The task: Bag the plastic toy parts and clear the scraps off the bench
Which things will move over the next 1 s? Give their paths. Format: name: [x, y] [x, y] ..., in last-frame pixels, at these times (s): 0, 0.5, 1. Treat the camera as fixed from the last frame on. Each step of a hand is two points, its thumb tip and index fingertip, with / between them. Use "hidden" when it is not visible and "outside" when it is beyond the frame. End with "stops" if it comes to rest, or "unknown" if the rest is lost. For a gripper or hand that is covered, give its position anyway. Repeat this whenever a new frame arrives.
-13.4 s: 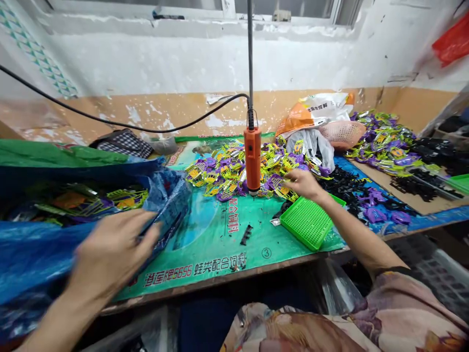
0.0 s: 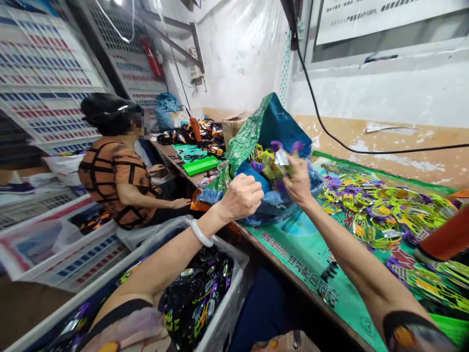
bunch of purple and yellow toy parts: [280, 163] [278, 157] [300, 176]
left hand: [260, 197]/[255, 204] [251, 192]/[250, 198] [293, 226]/[297, 221]
right hand: [286, 176]/[286, 157] [265, 169]/[266, 157] [390, 302]/[382, 298]

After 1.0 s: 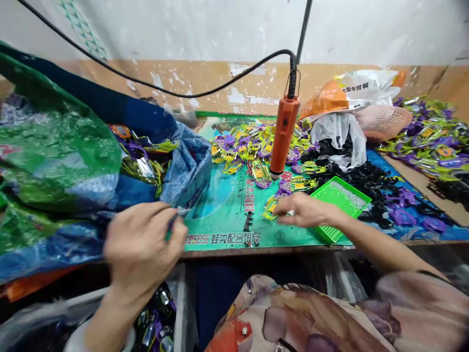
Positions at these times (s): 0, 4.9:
bunch of purple and yellow toy parts: [289, 191] [261, 195]
left hand: [175, 222]/[174, 214] [241, 198]/[240, 198]

